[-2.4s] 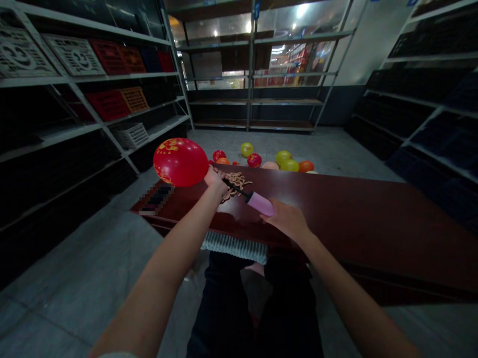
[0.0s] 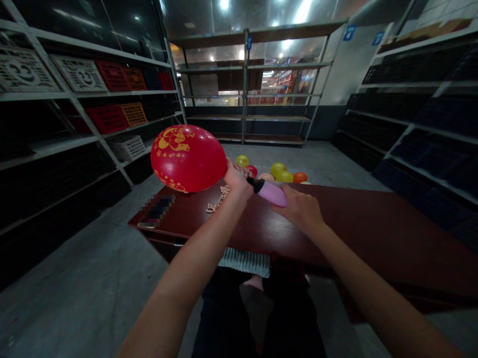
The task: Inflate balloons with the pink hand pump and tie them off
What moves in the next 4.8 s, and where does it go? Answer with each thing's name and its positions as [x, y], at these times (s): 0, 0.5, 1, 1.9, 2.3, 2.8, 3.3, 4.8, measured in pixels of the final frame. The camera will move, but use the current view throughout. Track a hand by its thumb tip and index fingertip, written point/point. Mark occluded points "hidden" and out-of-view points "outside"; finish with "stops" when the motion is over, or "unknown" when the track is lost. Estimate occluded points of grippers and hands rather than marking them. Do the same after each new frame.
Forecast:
red balloon with gold print: [188, 158] [175, 174] [159, 160] [178, 173] [158, 173] [171, 165] [178, 178] [183, 178]
pink hand pump: [271, 193] [268, 204] [275, 206] [267, 202] [272, 203] [258, 198] [261, 200] [260, 203]
left hand: [229, 157]/[235, 170] [212, 173]/[211, 179] [201, 160]/[207, 171] [217, 172]/[215, 178] [198, 170]/[199, 178] [211, 157]/[220, 176] [216, 174]/[216, 180] [220, 176]/[220, 185]
right hand: [273, 202]/[281, 193] [276, 211]/[280, 202] [276, 216]/[284, 208] [273, 209]/[280, 202] [278, 211]/[285, 202] [259, 207]/[270, 198] [267, 207]/[273, 200] [263, 210]/[269, 202]

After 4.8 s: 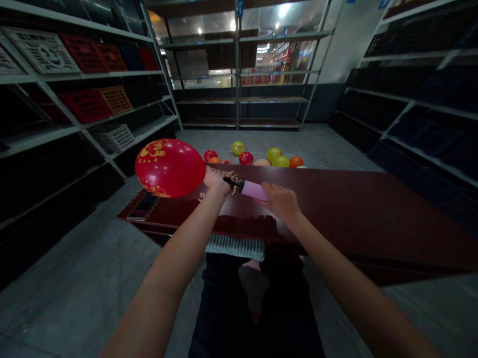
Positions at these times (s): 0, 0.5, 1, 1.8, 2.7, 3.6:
red balloon with gold print: [170, 168] [145, 166] [148, 160] [151, 151] hidden [160, 149]
pink hand pump: [254, 190] [261, 195] [269, 190] [259, 194] [268, 188] [266, 192]
left hand: [211, 164]/[211, 174] [194, 165]/[195, 172] unknown
right hand: [256, 198]/[263, 188] [267, 200]/[270, 192] [270, 197]/[276, 189] [264, 198]/[269, 192] [270, 194]/[276, 189] [268, 196]/[273, 190]

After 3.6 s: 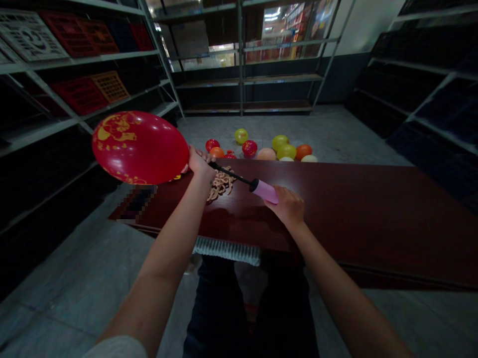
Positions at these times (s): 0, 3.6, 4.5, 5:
red balloon with gold print: [140, 148] [175, 139] [115, 176] [115, 154]
pink hand pump: [264, 191] [264, 189] [250, 200] [258, 194]
left hand: [191, 143]/[198, 156] [233, 146]/[239, 164] [175, 168]/[177, 178] [179, 146]/[189, 160]
right hand: [267, 196]/[273, 189] [264, 196]/[272, 188] [255, 206]/[259, 195] [261, 200]/[267, 191]

